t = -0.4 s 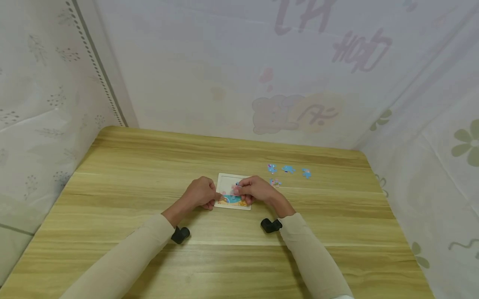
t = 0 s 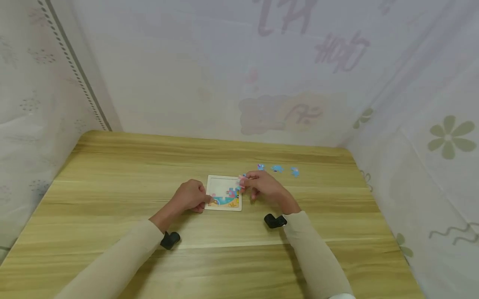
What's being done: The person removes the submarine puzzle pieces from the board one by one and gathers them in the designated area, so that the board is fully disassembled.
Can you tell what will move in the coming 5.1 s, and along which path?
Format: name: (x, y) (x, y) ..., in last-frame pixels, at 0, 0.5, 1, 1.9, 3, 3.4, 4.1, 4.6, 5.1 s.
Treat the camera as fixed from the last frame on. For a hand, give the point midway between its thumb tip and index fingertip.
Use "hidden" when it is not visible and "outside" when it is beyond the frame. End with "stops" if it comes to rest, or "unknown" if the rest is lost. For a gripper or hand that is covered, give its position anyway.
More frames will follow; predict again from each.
pink puzzle piece: (244, 179) (278, 183) (281, 183) hidden (280, 183) stops
pink and blue puzzle piece: (237, 193) (237, 193) (237, 193) (237, 193) (233, 193) (233, 191) (233, 191) (234, 192) (253, 179)
right hand: (236, 185) (272, 183) (276, 182) (264, 179) (224, 195) (225, 195) (228, 194) (229, 196) (248, 184)

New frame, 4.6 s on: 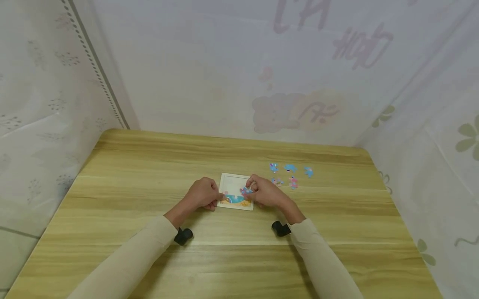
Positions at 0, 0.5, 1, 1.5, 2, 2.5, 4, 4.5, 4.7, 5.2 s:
pink and blue puzzle piece: (246, 190) (265, 178) (306, 177) (311, 184) stops
right hand: (241, 194) (260, 183) (302, 178) (308, 184) (307, 183) (308, 180) (222, 190) (220, 194) stops

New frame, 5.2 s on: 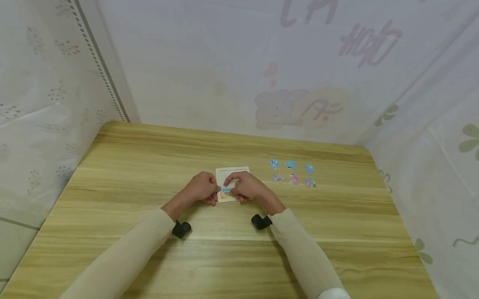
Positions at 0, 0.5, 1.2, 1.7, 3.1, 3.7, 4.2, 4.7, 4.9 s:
orange and blue corner puzzle piece: (225, 193) (230, 192) (227, 192) (228, 189) (280, 195) stops
right hand: (222, 191) (225, 189) (220, 193) (224, 189) (277, 196) (276, 194) (259, 186) (230, 192) (225, 195)

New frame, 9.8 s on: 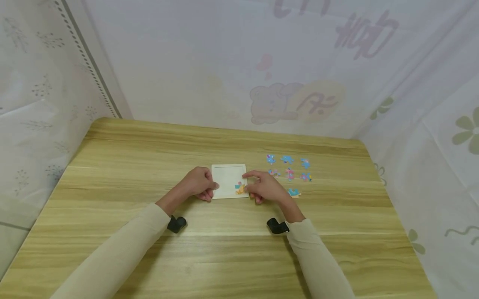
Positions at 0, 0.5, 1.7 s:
yellow-orange corner puzzle piece: (240, 189) (240, 190) (293, 184)
right hand: (238, 185) (234, 189) (292, 188)

